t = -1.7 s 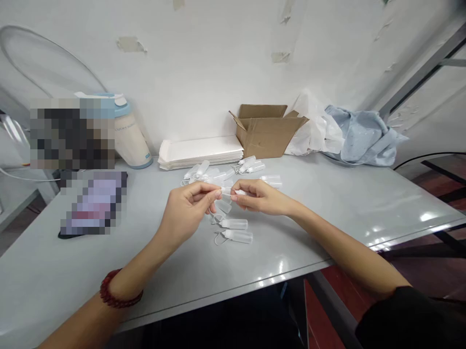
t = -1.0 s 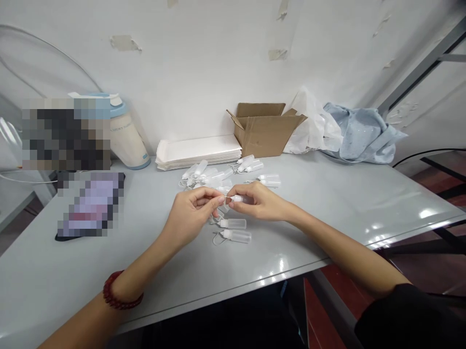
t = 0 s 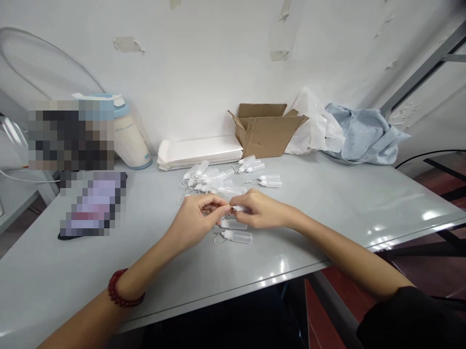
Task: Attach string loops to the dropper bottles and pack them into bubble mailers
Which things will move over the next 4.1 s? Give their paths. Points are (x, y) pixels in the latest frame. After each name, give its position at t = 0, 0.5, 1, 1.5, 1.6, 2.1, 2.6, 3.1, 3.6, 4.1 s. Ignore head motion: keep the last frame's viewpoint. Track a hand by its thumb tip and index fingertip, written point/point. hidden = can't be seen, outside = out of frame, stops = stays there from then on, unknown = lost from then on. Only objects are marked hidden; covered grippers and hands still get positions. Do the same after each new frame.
left hand: (232, 208)/(232, 212) (233, 209)/(231, 213) (235, 215)/(235, 220) (234, 215)/(234, 222) (234, 214)/(234, 219) (233, 210)/(233, 216) (231, 214)/(233, 221) (227, 209)/(225, 217) (225, 205)/(213, 223) (215, 192)/(211, 209)
right hand: (238, 214)/(242, 219) (241, 215)/(246, 222) (239, 219)/(250, 224) (234, 221)/(236, 223) (234, 219)/(236, 221) (237, 215)/(232, 217) (237, 218)/(233, 220) (244, 184)/(244, 190) (241, 192)/(242, 189) (242, 190)/(243, 187)

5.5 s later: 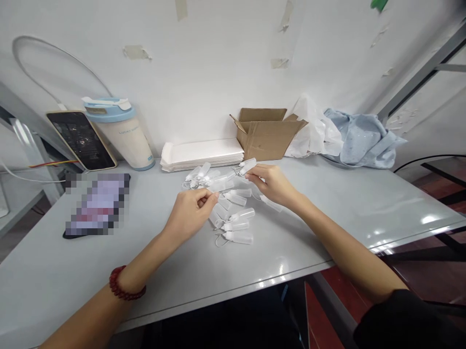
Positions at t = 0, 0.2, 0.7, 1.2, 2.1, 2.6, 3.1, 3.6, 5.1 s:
small translucent dropper bottle: (268, 200) (263, 206) (252, 201) (242, 196) (244, 205) (245, 204) (246, 206) stops
small translucent dropper bottle: (274, 206) (270, 214) (264, 216) (259, 217) (260, 220) (261, 220) hidden hidden hidden
left hand: (220, 195)/(214, 210) (229, 196)/(226, 189) (230, 201)/(231, 204) (220, 197)/(221, 198) (232, 205)/(231, 207) (232, 204)/(232, 207) (233, 204)/(232, 207) (232, 205)/(232, 208) (230, 209)/(233, 214)
right hand: (248, 175)/(248, 183) (238, 188)/(240, 197) (231, 199)/(235, 208) (233, 207)/(235, 195) (232, 210)/(232, 214) (232, 209)/(232, 212) (233, 211)/(234, 216) (232, 211)/(234, 215) (231, 213)/(236, 219)

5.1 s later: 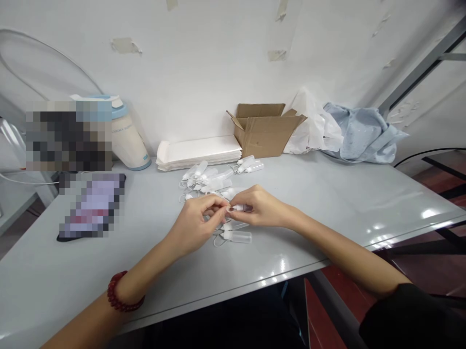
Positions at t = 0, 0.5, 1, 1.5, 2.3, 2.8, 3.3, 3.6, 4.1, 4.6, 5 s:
small translucent dropper bottle: (242, 207) (243, 203) (232, 197) (233, 198) (233, 198) hidden hidden hidden hidden hidden hidden
small translucent dropper bottle: hidden (259, 219) (257, 213) (261, 196) (250, 190) (245, 203) stops
left hand: (227, 208)/(231, 213) (225, 206)/(228, 209) (209, 200)/(211, 204) (209, 196)/(212, 199) (224, 200)/(225, 206) (228, 205)/(231, 215) (227, 204)/(228, 215) (229, 207)/(229, 218) (228, 206)/(229, 217) (229, 207)/(228, 219) (229, 209)/(227, 223)
right hand: (229, 213)/(234, 218) (232, 216)/(233, 204) (247, 200)/(261, 202) (253, 187)/(264, 192) (239, 191)/(241, 199) (235, 207)/(244, 214) (238, 205)/(242, 212) (238, 208)/(239, 216) stops

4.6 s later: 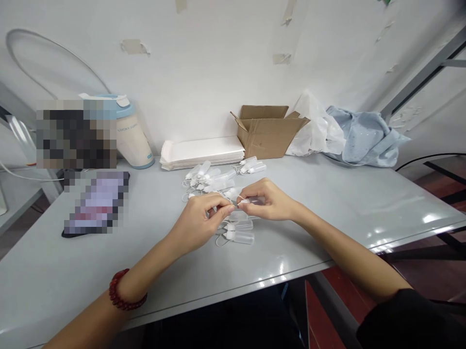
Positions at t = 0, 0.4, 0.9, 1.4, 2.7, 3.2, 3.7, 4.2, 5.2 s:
small translucent dropper bottle: (250, 202) (249, 205) (248, 208) (249, 199) (250, 201) (250, 204) (247, 210) (247, 202) (241, 191)
left hand: (233, 207)/(232, 219) (232, 208)/(231, 222) (233, 210)/(233, 224) (230, 202)/(233, 208) (232, 204)/(237, 212) (234, 205)/(237, 215) (233, 211)/(235, 224) (232, 205)/(234, 207) (212, 191)/(212, 197)
right hand: (243, 206)/(245, 214) (243, 209)/(245, 217) (241, 212)/(250, 219) (243, 203)/(247, 212) (242, 204)/(244, 210) (241, 206)/(245, 213) (240, 212)/(248, 217) (240, 205)/(236, 204) (250, 171)/(250, 169)

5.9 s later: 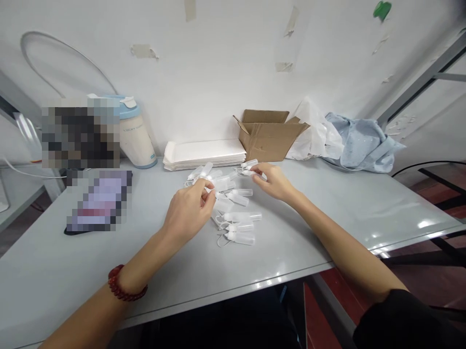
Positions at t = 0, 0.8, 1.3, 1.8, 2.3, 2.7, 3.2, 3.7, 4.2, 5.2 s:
small translucent dropper bottle: (256, 174) (247, 195) (247, 196) (248, 198) (245, 201) (245, 204) (244, 206) (245, 199) (245, 199) (232, 192)
left hand: (213, 194)/(214, 191) (226, 192)/(224, 198) (227, 194)/(226, 201) (228, 196)/(228, 203) (228, 199)/(228, 206) (230, 206)/(230, 214) (228, 209)/(230, 217) (231, 199)/(231, 207) (229, 201)/(231, 207) (213, 191)/(214, 193)
right hand: (254, 175)/(250, 175) (241, 195)/(232, 195) (240, 197)/(231, 196) (240, 199)/(230, 200) (237, 204)/(228, 200) (238, 208)/(231, 205) (237, 210)/(231, 209) (236, 205)/(235, 200) (236, 205)/(236, 200) (257, 179)/(251, 171)

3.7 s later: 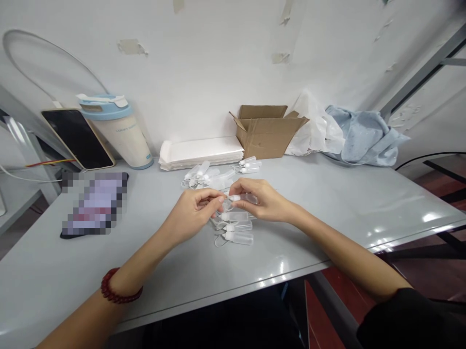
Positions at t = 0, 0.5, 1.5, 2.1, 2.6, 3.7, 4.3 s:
small translucent dropper bottle: (242, 198) (242, 198) (229, 191) (229, 191) hidden hidden hidden
small translucent dropper bottle: (250, 170) (250, 170) (251, 170) (253, 172) (234, 185) stops
left hand: (227, 198)/(228, 206) (225, 201)/(227, 206) (209, 190)/(210, 192) (210, 191)/(212, 195) (216, 186)/(219, 191) (221, 189)/(222, 201) (221, 189)/(223, 201)
right hand: (232, 205)/(232, 199) (232, 205)/(233, 199) (256, 176)/(249, 168) (248, 172)/(247, 171) (238, 186)/(232, 184) stops

